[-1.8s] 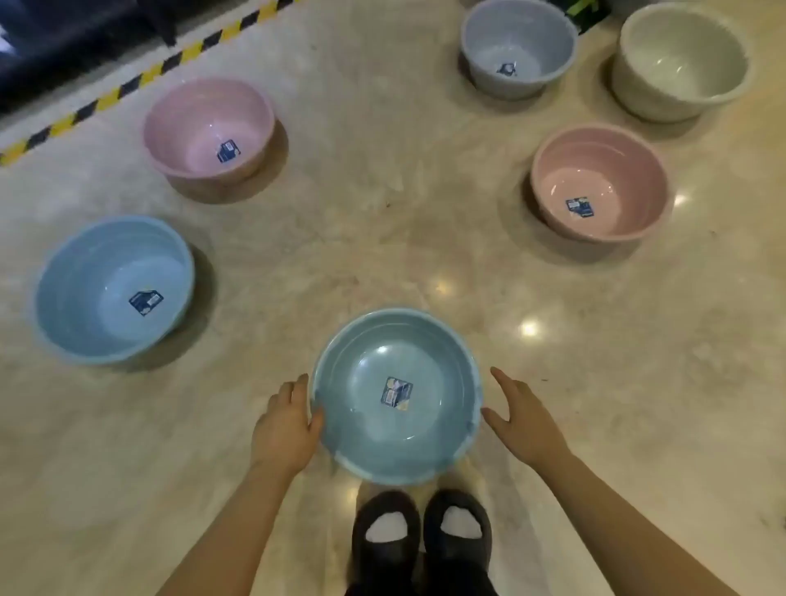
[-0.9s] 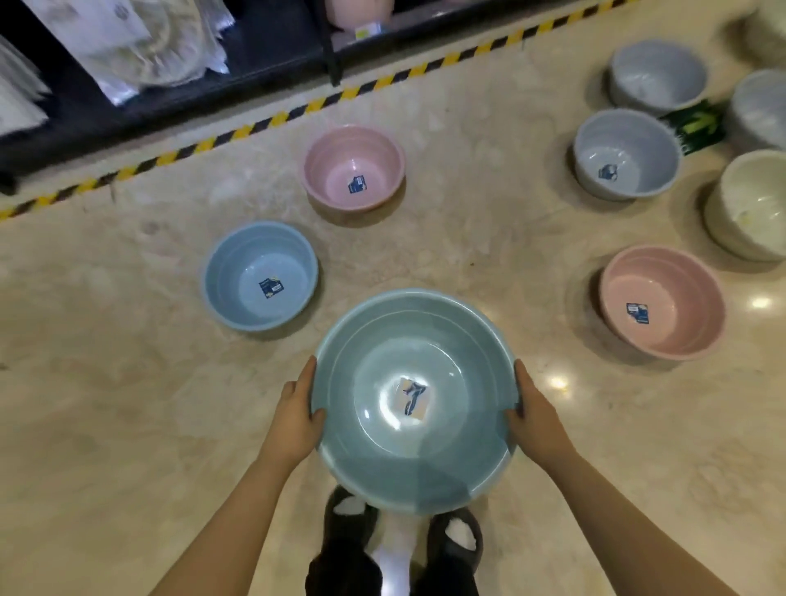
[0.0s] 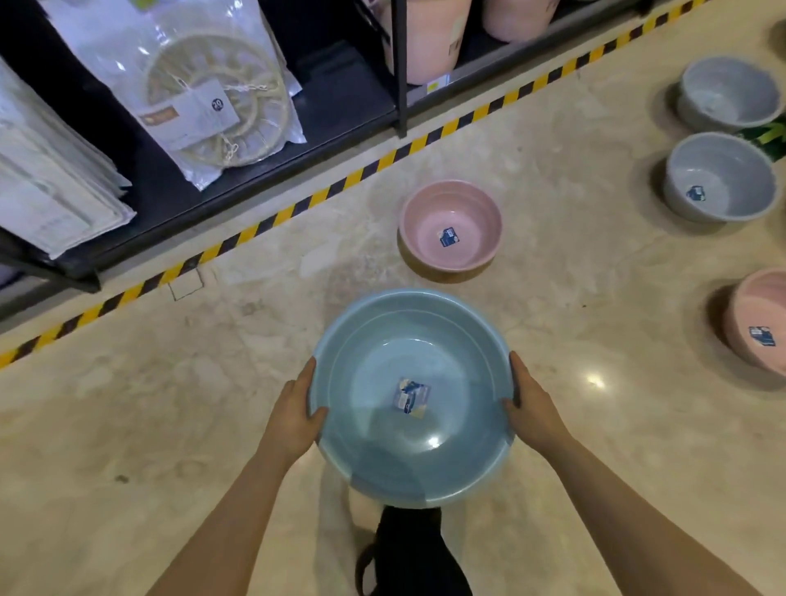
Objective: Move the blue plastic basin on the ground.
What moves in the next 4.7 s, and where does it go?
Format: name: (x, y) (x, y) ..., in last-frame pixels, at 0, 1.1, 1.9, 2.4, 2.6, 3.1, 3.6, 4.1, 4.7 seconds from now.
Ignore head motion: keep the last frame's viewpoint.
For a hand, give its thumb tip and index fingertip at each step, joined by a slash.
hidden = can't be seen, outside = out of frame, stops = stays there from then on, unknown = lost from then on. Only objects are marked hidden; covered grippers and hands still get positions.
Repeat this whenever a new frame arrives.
teal-blue plastic basin: (411, 397) (386, 355) (383, 329) (432, 216) (453, 190) (458, 212) (451, 225) (450, 225) (502, 190)
left hand: (330, 401)/(308, 355) (332, 355)/(320, 338) (315, 312)/(316, 288) (358, 192)/(359, 168) (384, 169)/(389, 145) (406, 199)/(408, 180) (410, 210)/(404, 192) (411, 201)/(410, 193) (456, 147)/(465, 136)
right hand: (499, 389)/(502, 349) (443, 361)/(456, 349) (452, 323)/(463, 307) (516, 214)/(524, 194) (530, 185)/(536, 168) (512, 219)/(520, 209) (497, 236)/(508, 229) (499, 230)/(507, 219) (563, 208)/(574, 194)

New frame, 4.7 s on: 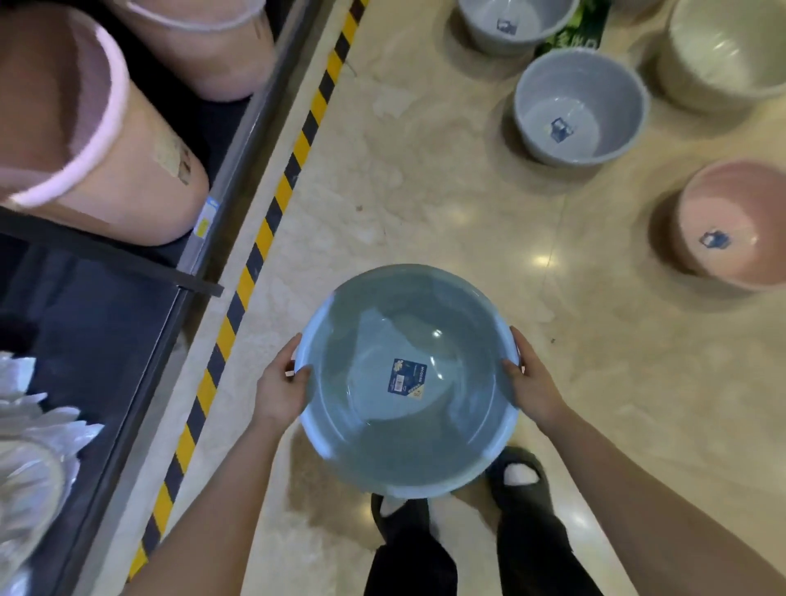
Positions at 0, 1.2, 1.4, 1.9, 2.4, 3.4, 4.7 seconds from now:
teal-blue plastic basin: (408, 380) outside outside (760, 233) (749, 233) outside (581, 120)
left hand: (304, 366)/(303, 333) outside outside (716, 199)/(708, 174) (718, 197)/(721, 175) outside (543, 91)/(536, 72)
right hand: (503, 358)/(499, 325) outside outside outside outside outside (661, 107)/(664, 96)

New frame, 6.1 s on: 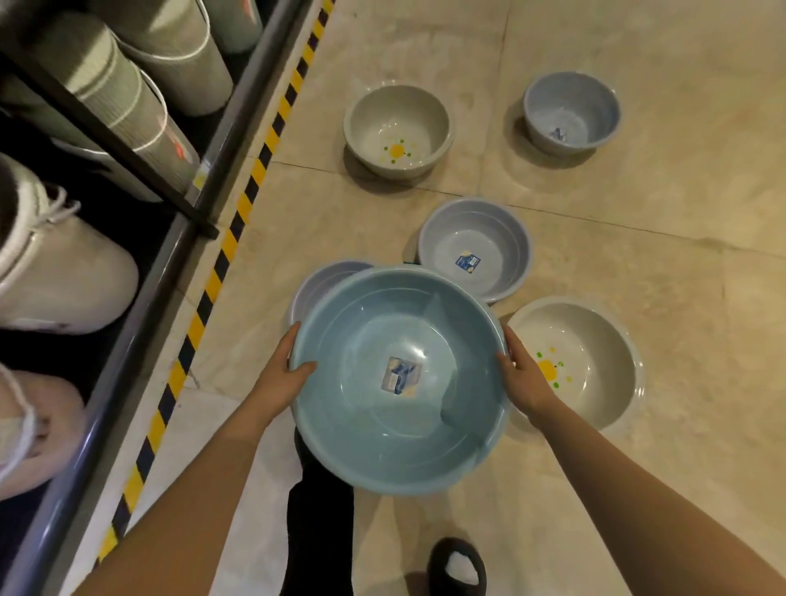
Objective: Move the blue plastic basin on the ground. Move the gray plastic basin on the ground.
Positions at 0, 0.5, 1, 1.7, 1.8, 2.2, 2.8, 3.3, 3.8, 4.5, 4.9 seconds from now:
teal-blue plastic basin: (400, 379) (341, 316) (347, 318) (347, 320) (347, 320) (347, 320) (347, 320) (347, 320) (347, 320) hidden hidden
gray plastic basin: (474, 248) (474, 248) (474, 248) (474, 248) (474, 248) (474, 248) (475, 251) (475, 253) (420, 248) (357, 316) (351, 322)
left hand: (319, 356)/(301, 318) (276, 295)/(266, 263) (304, 309)/(294, 282) (316, 259)/(308, 242) (328, 242)/(323, 224) (409, 188)/(405, 170) (436, 237)/(433, 213) (421, 248)/(420, 213) (351, 248)/(340, 210) (293, 321)/(282, 288) (296, 323)/(284, 298)
right hand: (496, 345)/(494, 319) (419, 299)/(423, 276) (398, 308)/(412, 292) (432, 287)/(443, 281) (452, 278)/(463, 272) (546, 228)/(556, 224) (532, 252)/(547, 244) (532, 260)/(531, 244) (493, 248)/(489, 216) (409, 319)/(418, 296) (394, 324)/(406, 308)

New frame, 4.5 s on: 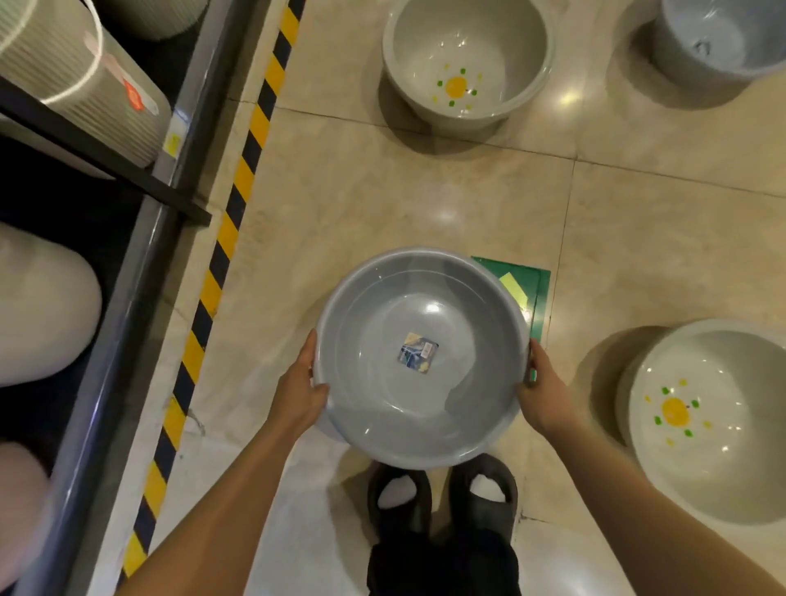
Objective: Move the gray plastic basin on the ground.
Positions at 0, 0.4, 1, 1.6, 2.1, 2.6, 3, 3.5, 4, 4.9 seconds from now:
gray plastic basin: (421, 358) (408, 358) (387, 355) stops
gray plastic basin: (722, 37) (722, 37) (722, 37) (722, 37) (722, 37) (722, 37) (722, 37) (722, 37) (722, 37) outside
right hand: (513, 377)/(523, 337) (483, 376)/(496, 346) unknown

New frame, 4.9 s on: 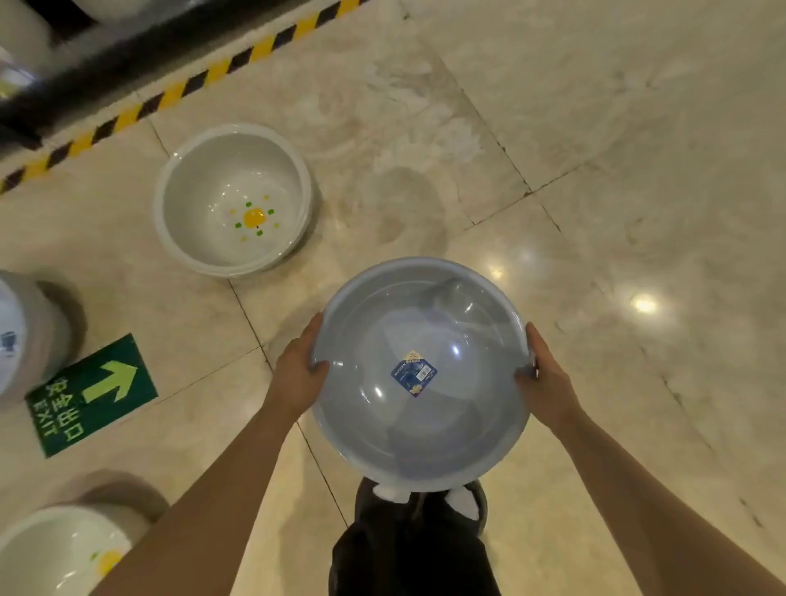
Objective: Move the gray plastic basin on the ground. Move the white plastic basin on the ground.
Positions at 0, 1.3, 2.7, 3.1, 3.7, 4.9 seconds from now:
gray plastic basin: (421, 374) outside outside stops
white basin with sun print: (235, 199) (235, 199) (235, 199) (235, 199) (235, 199) (209, 197)
left hand: (325, 359)/(317, 312) outside outside outside (30, 212)/(17, 206) (133, 240)/(93, 217)
right hand: (519, 373)/(521, 332) outside outside outside (174, 104)/(179, 89) (266, 146)/(260, 119)

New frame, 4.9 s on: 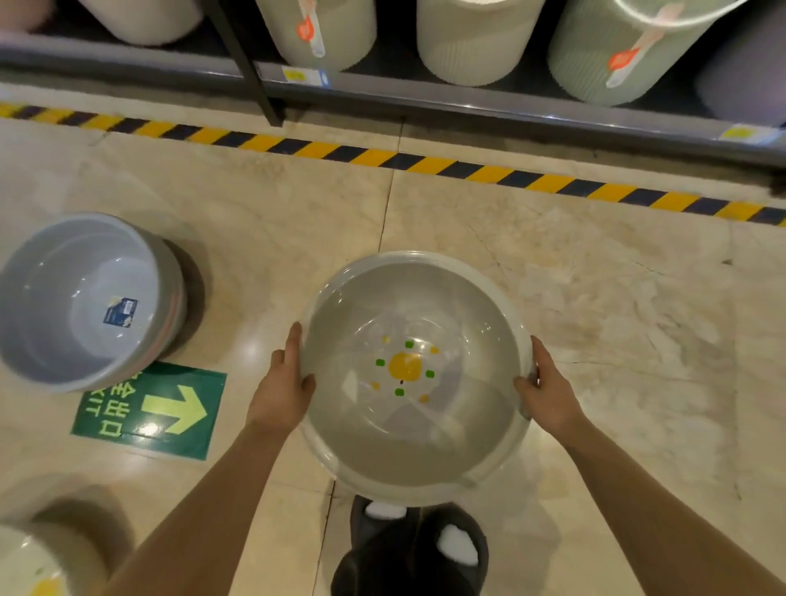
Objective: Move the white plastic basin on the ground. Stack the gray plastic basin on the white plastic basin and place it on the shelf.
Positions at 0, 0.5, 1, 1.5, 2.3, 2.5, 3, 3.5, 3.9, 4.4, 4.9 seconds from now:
white basin with sun print: (415, 377) (261, 474) outside outside outside outside outside outside outside stops
left hand: (311, 374)/(294, 323) (57, 556)/outside outside outside outside outside outside outside outside outside outside
right hand: (519, 379)/(530, 335) (424, 404)/(429, 317) outside/(49, 506) outside outside outside (51, 575)/(15, 536) (56, 519)/(33, 478) outside outside outside

